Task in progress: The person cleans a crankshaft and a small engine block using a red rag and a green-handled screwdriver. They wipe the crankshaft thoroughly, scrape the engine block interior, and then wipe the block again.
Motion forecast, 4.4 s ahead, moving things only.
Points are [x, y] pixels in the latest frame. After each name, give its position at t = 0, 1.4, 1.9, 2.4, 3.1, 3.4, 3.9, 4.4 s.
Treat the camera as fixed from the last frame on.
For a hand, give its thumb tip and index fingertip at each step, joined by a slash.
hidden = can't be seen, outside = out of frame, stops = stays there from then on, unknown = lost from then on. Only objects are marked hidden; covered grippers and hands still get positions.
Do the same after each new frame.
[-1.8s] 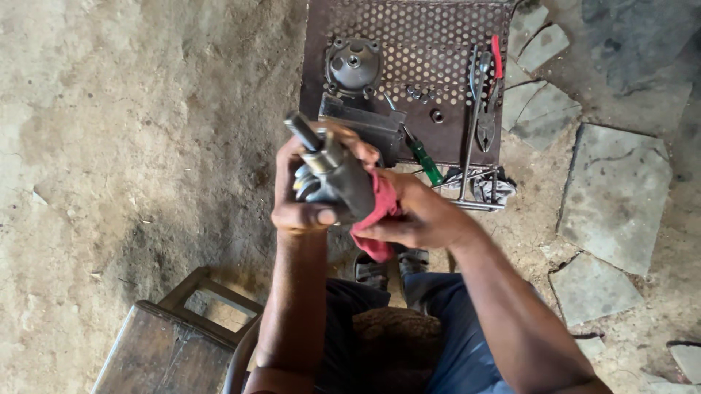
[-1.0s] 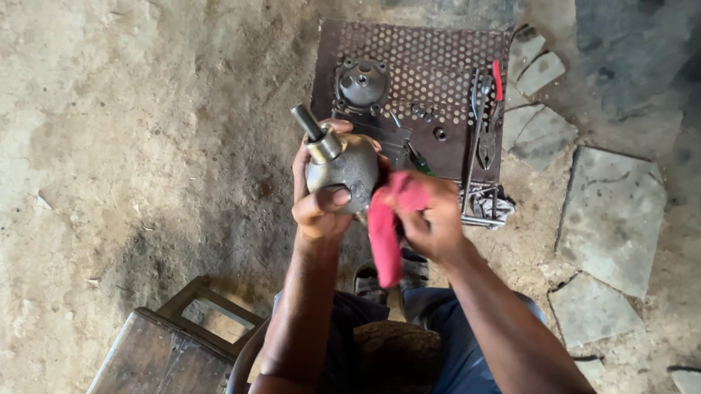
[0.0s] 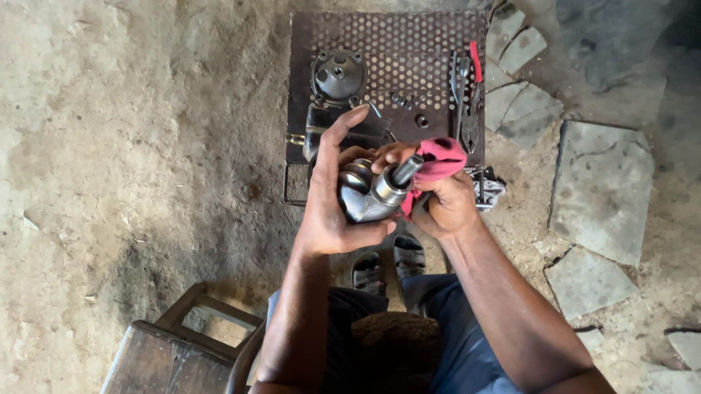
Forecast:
steel shaft with grooved roller (crankshaft): [365, 192] [358, 173] [348, 192] [350, 228] [352, 189] [347, 184] [330, 169] [270, 159]
red rag: [436, 162] [397, 188] [397, 217] [396, 210] [390, 196] [390, 194] [472, 162] [542, 80]
left hand: [386, 225]/[360, 114] [387, 182]/[344, 127] [382, 219]/[353, 126] [349, 274]/[392, 142] [372, 208]/[349, 104] [366, 197]/[344, 111] [348, 180]/[313, 107] [301, 164]/[230, 101]
right hand: [415, 180]/[396, 159] [381, 176]/[391, 142] [396, 200]/[397, 178] [379, 214]/[373, 197] [387, 188]/[381, 168] [388, 184]/[377, 164] [575, 92]/[560, 94] outside

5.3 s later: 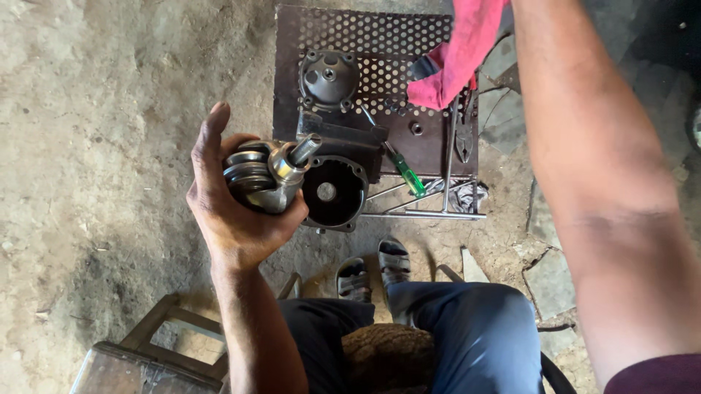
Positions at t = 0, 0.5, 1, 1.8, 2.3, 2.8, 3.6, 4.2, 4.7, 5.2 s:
steel shaft with grooved roller (crankshaft): [261, 177] [262, 178] [263, 176] [284, 177] [400, 160] [401, 164] [396, 164] [371, 151] [411, 144] [400, 150]
red rag: [460, 53] hidden hidden [430, 51] stops
left hand: [293, 183]/[216, 114] [292, 183]/[219, 112] [294, 186]/[221, 111] [319, 182]/[263, 135] [342, 157]/[345, 132] [403, 198]/[394, 158] [366, 164]/[389, 171] [356, 166]/[348, 135] [429, 186]/[374, 123] [404, 202]/[372, 130]

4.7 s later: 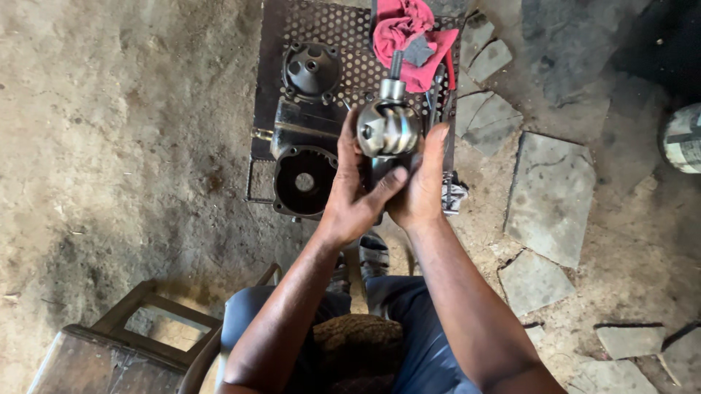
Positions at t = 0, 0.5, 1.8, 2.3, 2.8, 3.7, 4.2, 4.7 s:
steel shaft with grooved roller (crankshaft): [388, 132] [377, 138] [371, 135] [371, 135] [373, 140] [377, 141] [371, 137] [372, 138]
left hand: [401, 172]/[353, 109] [379, 188]/[352, 117] [373, 186]/[342, 117] [375, 183]/[341, 113] [366, 188]/[348, 114] [366, 188]/[351, 111] [370, 181]/[343, 110] [364, 186]/[348, 116]
right hand: [447, 130]/[385, 115] [405, 142]/[382, 127] [389, 158]/[376, 125] [377, 171]/[373, 135] [413, 130]/[381, 120] [423, 121]/[387, 117] [378, 176]/[372, 133] [374, 165]/[375, 134]

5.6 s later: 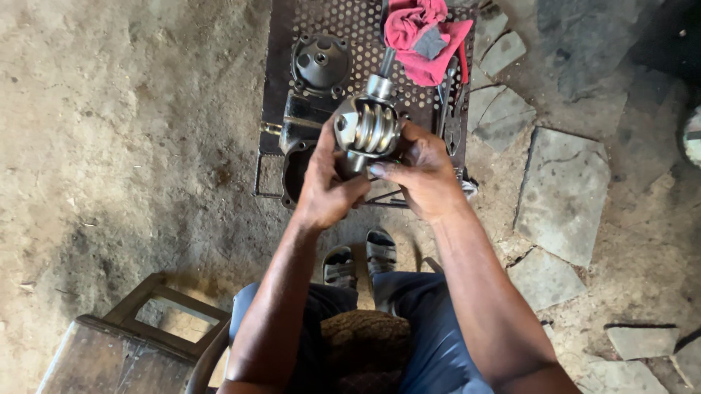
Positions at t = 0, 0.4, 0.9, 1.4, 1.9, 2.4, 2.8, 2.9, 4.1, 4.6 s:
left hand: [362, 184]/[344, 109] [364, 158]/[358, 125] [347, 141]/[356, 124] [337, 137]/[358, 127] [348, 141]/[361, 129] [342, 141]/[361, 126] [343, 139]/[360, 126] [342, 139]/[361, 126] [321, 137]/[370, 159] [337, 139]/[358, 123]
right hand: [372, 167]/[375, 131] [382, 165]/[381, 133] [372, 161]/[377, 142] [366, 159]/[373, 135] [369, 154]/[376, 134] [368, 153]/[376, 134] [369, 152]/[374, 135] [367, 152]/[374, 139] [389, 141]/[381, 143] [380, 147]/[376, 142]

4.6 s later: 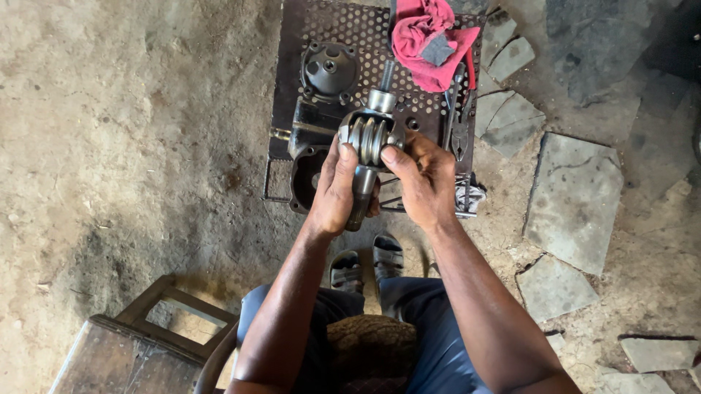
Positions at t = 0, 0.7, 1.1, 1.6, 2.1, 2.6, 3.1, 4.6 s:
steel shaft with grooved roller (crankshaft): [371, 142] [377, 143] [372, 139] [376, 141] [377, 139] [383, 141] [374, 142] [428, 129]
left hand: [345, 144]/[365, 129] [366, 153]/[367, 139] [358, 150]/[361, 133] [366, 150]/[364, 133] [331, 141]/[373, 138] [343, 152]/[376, 135] [354, 146]/[368, 143] [377, 209]/[378, 136]
right hand: [387, 153]/[383, 148] [397, 141]/[387, 144] [375, 174]/[380, 135] [387, 159]/[383, 137] [415, 134]/[390, 134] [399, 151]/[393, 136] [381, 182]/[387, 133] [427, 142]/[426, 118]

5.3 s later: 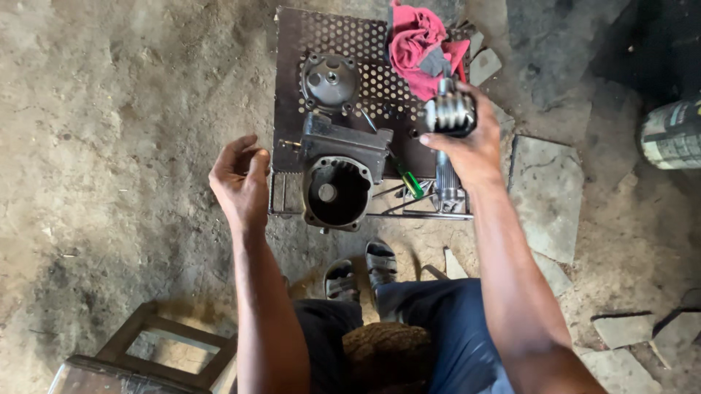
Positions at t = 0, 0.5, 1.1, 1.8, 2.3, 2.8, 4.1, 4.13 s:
steel shaft with grooved roller (crankshaft): [450, 118] [390, 58] [380, 64] [373, 66] [388, 65] stops
dark metal engine block: [341, 171] [341, 171] [341, 171] [341, 171] [341, 171] [340, 181] [438, 170] [440, 171]
left hand: [259, 154]/[255, 139] [260, 153]/[252, 137] [264, 152]/[256, 137] [296, 162]/[261, 131] [311, 189]/[268, 166] [331, 217]/[304, 198] [411, 263]/[293, 207] [411, 258]/[299, 212]
right hand: [422, 141]/[453, 86] [394, 83]/[386, 40] [387, 85]/[370, 45] [387, 88]/[385, 37] [368, 145]/[385, 105] [344, 155]/[356, 133] [429, 139]/[449, 124] [435, 139]/[452, 123]

